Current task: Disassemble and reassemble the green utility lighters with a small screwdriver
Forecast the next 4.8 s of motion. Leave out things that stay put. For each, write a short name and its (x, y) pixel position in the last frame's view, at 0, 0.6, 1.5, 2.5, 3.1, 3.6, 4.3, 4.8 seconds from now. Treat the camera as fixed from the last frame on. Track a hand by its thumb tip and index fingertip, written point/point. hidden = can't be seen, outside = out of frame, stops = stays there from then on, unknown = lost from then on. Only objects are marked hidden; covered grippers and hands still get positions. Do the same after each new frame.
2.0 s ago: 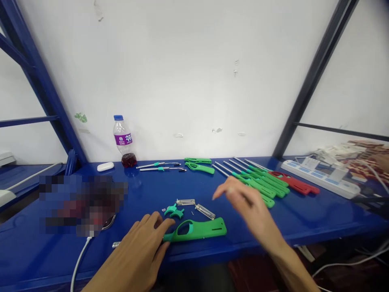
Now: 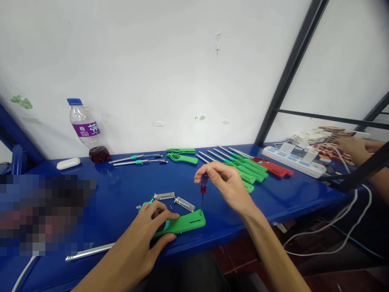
right hand: (207, 167)/(196, 175) (208, 172)/(204, 177) (211, 160)/(202, 167) (209, 169)/(203, 173) (212, 177)/(205, 178) (206, 176)/(201, 174) (205, 168)/(197, 168) (204, 178)/(202, 174)

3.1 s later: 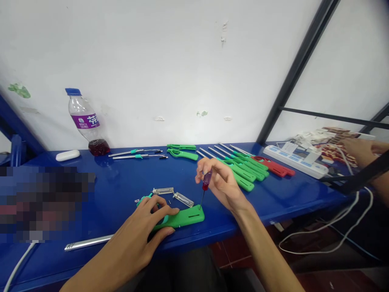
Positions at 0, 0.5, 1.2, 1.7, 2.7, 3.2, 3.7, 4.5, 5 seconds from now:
small screwdriver with purple-red handle: (205, 185) (203, 184) (203, 179) (205, 184) (206, 176) (215, 202) (212, 200) (209, 198) (212, 191)
right hand: (212, 173)/(204, 174) (206, 172)/(201, 170) (205, 164)/(197, 164) (203, 174)/(202, 170) (205, 161)/(199, 166) (205, 215)/(200, 206) (204, 213)/(199, 207) (201, 206)/(202, 208) (196, 196)/(197, 199)

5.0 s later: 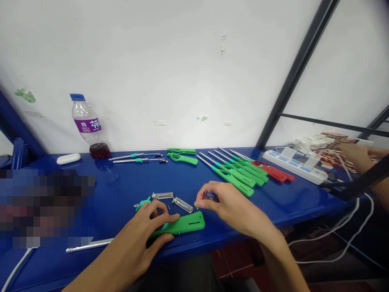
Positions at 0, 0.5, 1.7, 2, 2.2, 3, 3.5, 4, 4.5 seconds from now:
green utility lighter: (172, 226) (169, 228) (178, 209) (176, 209) (173, 209) (175, 228) (168, 232) (166, 229) (175, 232)
small screwdriver with purple-red handle: (211, 196) (186, 195) (227, 202) (224, 202) (220, 202) (206, 222) (196, 225) (191, 229) (219, 197)
green lighter casing half: hidden hidden hidden hidden hidden hidden hidden (164, 227) (196, 193)
tiny screw: (198, 208) (172, 201) hidden hidden hidden (167, 206) stops
left hand: (170, 231)/(179, 219) (169, 233)/(179, 221) (153, 223)/(165, 206) (148, 223)/(164, 212) (144, 220)/(162, 217) (155, 229)/(166, 219) (147, 230)/(156, 233) stops
right hand: (196, 202)/(197, 205) (175, 193)/(172, 197) (194, 213)/(194, 207) (192, 215)/(191, 199) (189, 214)/(189, 199) (181, 247)/(180, 225) (176, 249)/(177, 227) (168, 242)/(173, 227) (197, 201)/(199, 189)

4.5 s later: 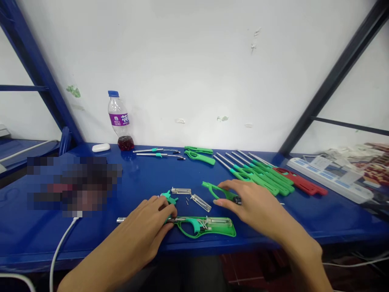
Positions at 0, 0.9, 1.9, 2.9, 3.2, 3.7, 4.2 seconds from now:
green utility lighter: (193, 226) (192, 227) (201, 230) (192, 234) (192, 233) (196, 230) (196, 230)
small screwdriver with purple-red handle: (240, 200) (237, 214) (234, 217) (228, 216) (229, 215) (234, 210) (230, 213)
clear lighter fuel tank: (219, 221) (217, 223) (216, 216) (209, 213) (210, 210) (212, 205) (204, 212)
left hand: (169, 220)/(176, 222) (177, 213)/(182, 222) (193, 216)/(201, 217) (175, 221)/(199, 212) (176, 218)/(200, 212) (188, 213)/(201, 201) (188, 212)/(198, 220)
right hand: (216, 200)/(218, 189) (228, 225)/(224, 221) (216, 219)/(212, 219) (214, 212)/(199, 214) (220, 211)/(198, 211) (223, 204)/(206, 207) (221, 210)/(192, 210)

